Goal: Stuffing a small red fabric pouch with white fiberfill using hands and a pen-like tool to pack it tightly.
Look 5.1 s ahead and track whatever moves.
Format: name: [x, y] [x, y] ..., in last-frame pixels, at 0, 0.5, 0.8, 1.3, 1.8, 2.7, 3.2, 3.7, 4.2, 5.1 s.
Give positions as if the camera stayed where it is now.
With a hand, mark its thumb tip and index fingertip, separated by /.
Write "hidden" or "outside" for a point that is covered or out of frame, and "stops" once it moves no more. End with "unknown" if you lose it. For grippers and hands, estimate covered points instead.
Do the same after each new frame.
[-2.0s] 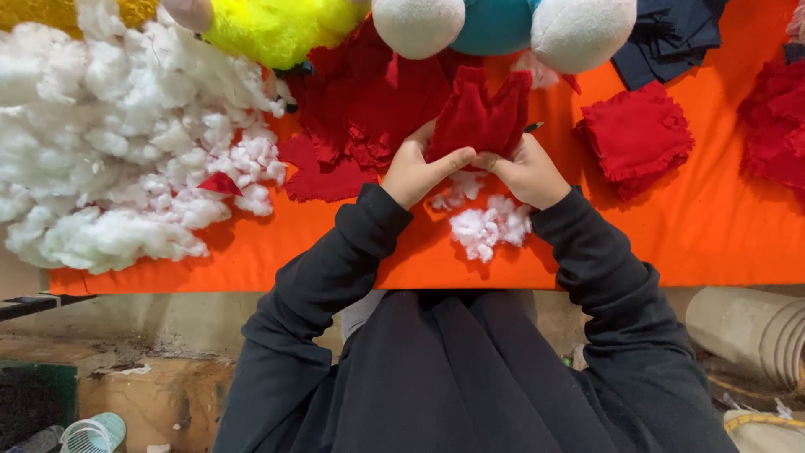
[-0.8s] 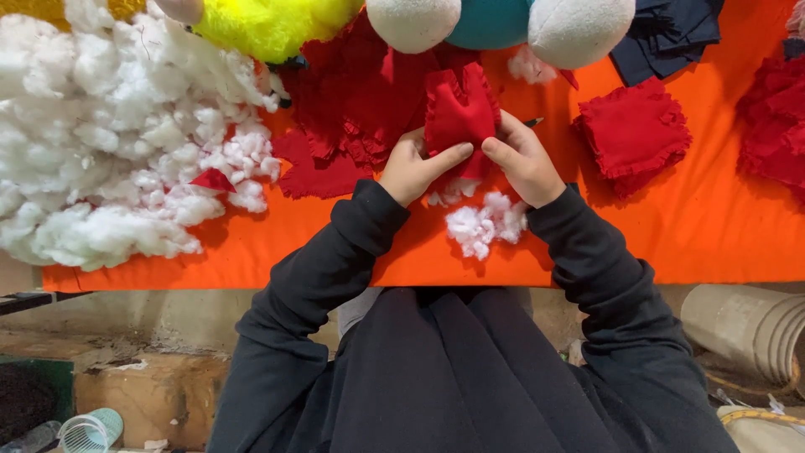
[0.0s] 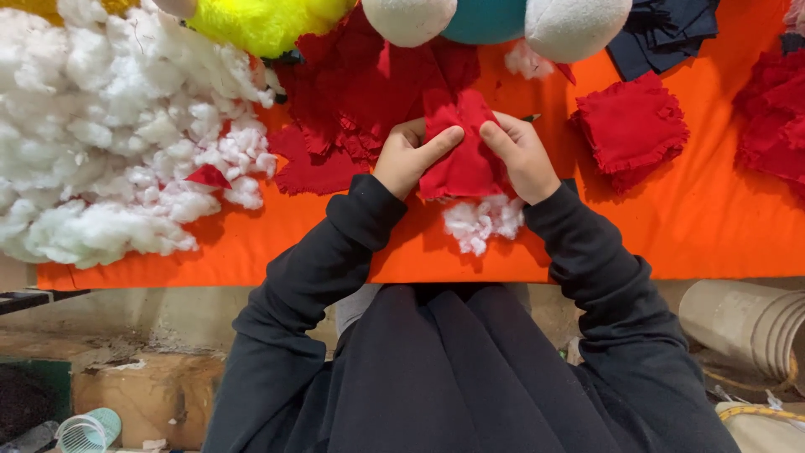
stuffed red fabric pouch: [460, 147] [636, 101] [653, 89] [644, 115] [649, 111] [663, 122] [659, 115] stops
flat red fabric pouch: hidden hidden hidden hidden hidden hidden hidden [421, 97] [442, 96] [481, 94]
left hand: [460, 130]/[453, 143] [449, 125]/[471, 115] [452, 131]/[471, 120] [451, 133]/[470, 121] [452, 131]/[471, 122] [429, 112]/[444, 96] [359, 75]/[372, 71] [421, 126]/[404, 88] [404, 105]/[398, 86] [435, 121]/[421, 68]
right hand: [484, 127]/[471, 130] [648, 129]/[709, 101] [639, 140]/[648, 90] [648, 132]/[638, 124] [649, 128]/[650, 141] [707, 167]/[683, 112] [578, 140]/[566, 125] [450, 107]/[456, 95] [471, 97]/[478, 109] [528, 90]/[515, 99]

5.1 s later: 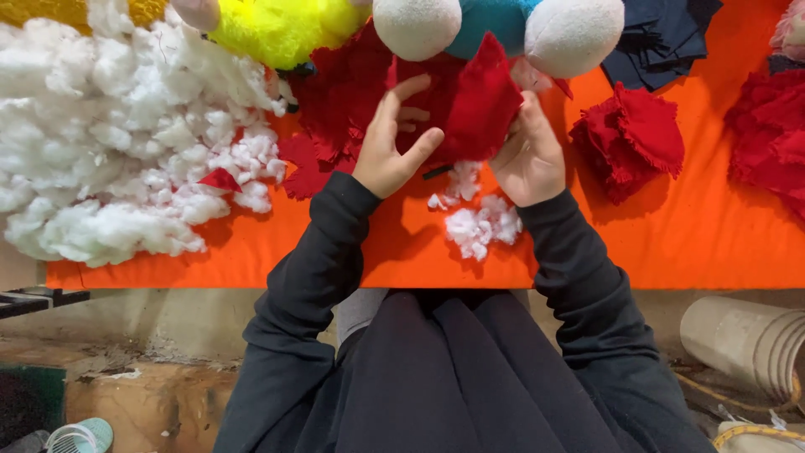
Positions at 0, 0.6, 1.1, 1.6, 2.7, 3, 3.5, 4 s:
flat red fabric pouch: [482, 103] [473, 132] [403, 100] stops
small clump of white fiberfill: [483, 225] [483, 225] [475, 225] [455, 147] [491, 117] [503, 107] [550, 110] [530, 126]
left hand: [438, 130]/[425, 81] [283, 62]/[268, 41] [469, 199]/[479, 187] [458, 145]/[453, 122] [466, 110]/[479, 96] [484, 118]/[480, 91] [484, 209]/[470, 225] [490, 126]/[497, 120]
right hand: [525, 103]/[513, 111] [495, 111]/[510, 92] [487, 115]/[484, 91] [494, 137]/[486, 86] [475, 133]/[491, 82] [518, 102]/[512, 79] [576, 97]/[548, 73] [549, 116]/[520, 89]

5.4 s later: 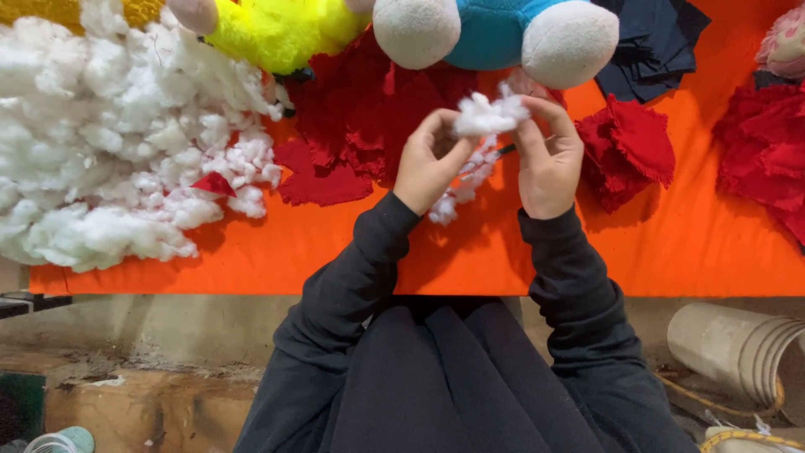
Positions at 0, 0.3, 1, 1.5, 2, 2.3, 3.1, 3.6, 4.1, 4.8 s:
small clump of white fiberfill: [491, 115] [476, 122] [471, 132] [458, 116] [475, 119] [467, 124] [460, 125] [451, 119] [404, 95] [422, 101]
dark green pencil: [506, 150] [506, 150] [506, 150] [506, 150] [506, 150] [506, 150] [506, 150] [506, 150] [540, 122] outside
left hand: [480, 134]/[474, 121] [466, 146]/[461, 126] [489, 136]/[481, 113] [458, 124]/[440, 114] [476, 132]/[466, 106] [492, 138]/[475, 114] [477, 132]/[456, 111] [464, 122]/[446, 104] [416, 101]/[400, 83] [433, 107]/[425, 91]
right hand: [522, 117]/[527, 95] [484, 143]/[497, 102] [502, 130]/[502, 126] [533, 111]/[541, 108] [538, 116]/[558, 112] [495, 132]/[492, 126] [501, 128]/[501, 120] [535, 136]/[521, 103] [592, 104]/[596, 108] outside/[578, 2]

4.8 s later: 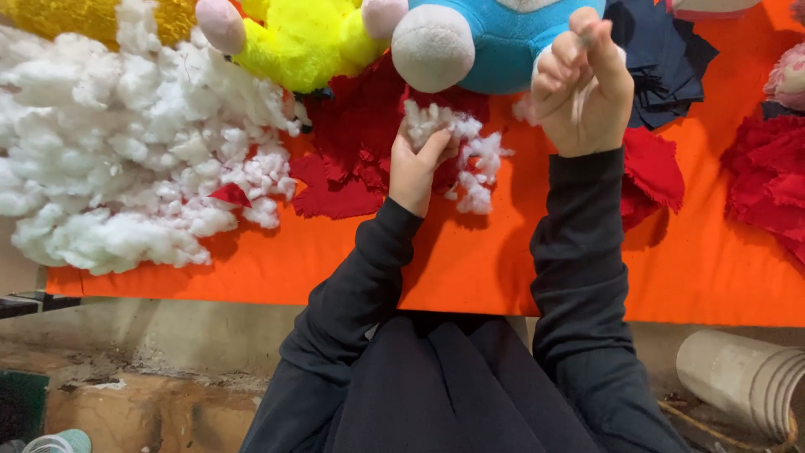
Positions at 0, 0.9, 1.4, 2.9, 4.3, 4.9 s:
small clump of white fiberfill: [435, 123] [437, 125] [439, 125] [464, 128] [475, 125] [465, 126]
dark green pencil: [587, 40] [663, 297] [697, 270] [719, 249] [572, 369] [469, 240]
left hand: [446, 130]/[438, 115] [451, 130]/[450, 120] [450, 131]/[445, 117] [458, 138]/[455, 124] [461, 135]/[465, 118] [452, 135]/[449, 116]
right hand: [604, 30]/[588, 38] [650, 243]/[620, 219] [701, 263]/[693, 249] [739, 268]/[745, 271] [606, 377]/[595, 375] [577, 158]/[555, 162]

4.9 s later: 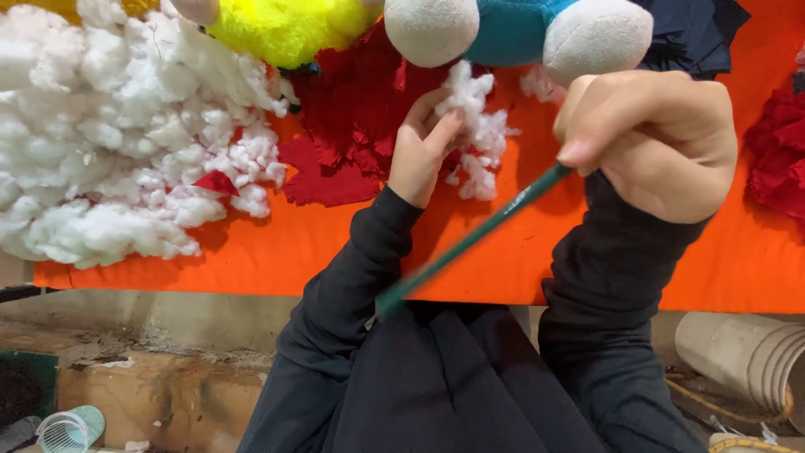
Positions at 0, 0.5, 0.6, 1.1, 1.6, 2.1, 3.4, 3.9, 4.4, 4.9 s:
small clump of white fiberfill: [470, 102] [463, 101] [462, 101] [464, 103] [459, 102] [471, 101] [463, 99] [462, 100] [454, 108] [444, 105]
dark green pencil: [475, 235] [466, 176] [459, 176] stops
left hand: [457, 112]/[453, 90] [452, 109]/[459, 90] [457, 114]/[455, 79] [457, 110]/[459, 89] [433, 105]/[456, 81] [471, 115]/[469, 103] [455, 117]/[455, 93] [445, 111]/[447, 92] [458, 112]/[456, 95] [446, 110]/[439, 86]
right hand: [603, 144]/[577, 149] [491, 137]/[486, 117] [475, 131]/[503, 102] [499, 102]/[475, 86] [465, 101]/[481, 103] [485, 111]/[488, 111] [471, 118]/[477, 75] [511, 105]/[495, 84] [492, 113]/[483, 102] [473, 110]/[475, 96]

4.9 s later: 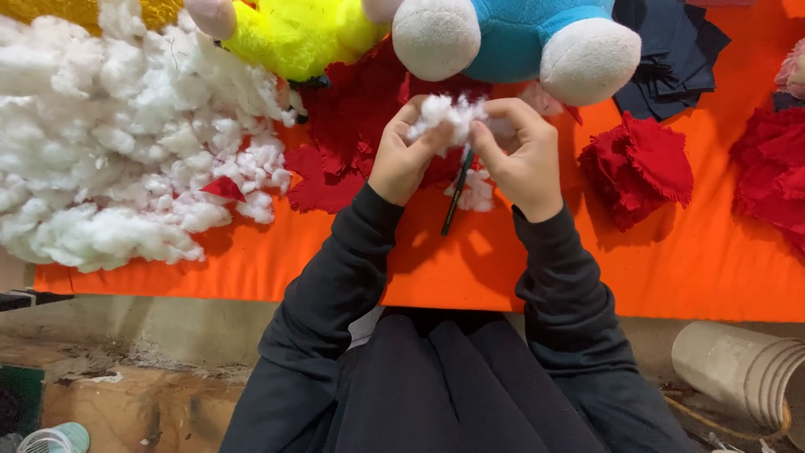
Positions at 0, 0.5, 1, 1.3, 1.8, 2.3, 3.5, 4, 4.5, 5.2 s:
small clump of white fiberfill: [448, 117] [450, 122] [454, 119] [460, 129] [467, 128] [468, 131] [469, 133] [463, 139] [480, 124] [473, 135]
left hand: [449, 122]/[442, 99] [458, 129]/[445, 98] [458, 125]/[454, 103] [472, 124]/[460, 125] [475, 134]/[469, 140] [476, 137]/[474, 136] [474, 135]/[473, 140] [481, 124]/[454, 159] [464, 128]/[465, 134] [469, 141]/[466, 144]
right hand: [475, 121]/[477, 109] [476, 124]/[476, 119] [490, 115]/[493, 114] [479, 131]/[478, 128] [494, 118]/[497, 112] [487, 126]/[487, 123] [494, 123]/[497, 121] [480, 135]/[473, 129] [491, 121]/[500, 93] [492, 131]/[492, 127]

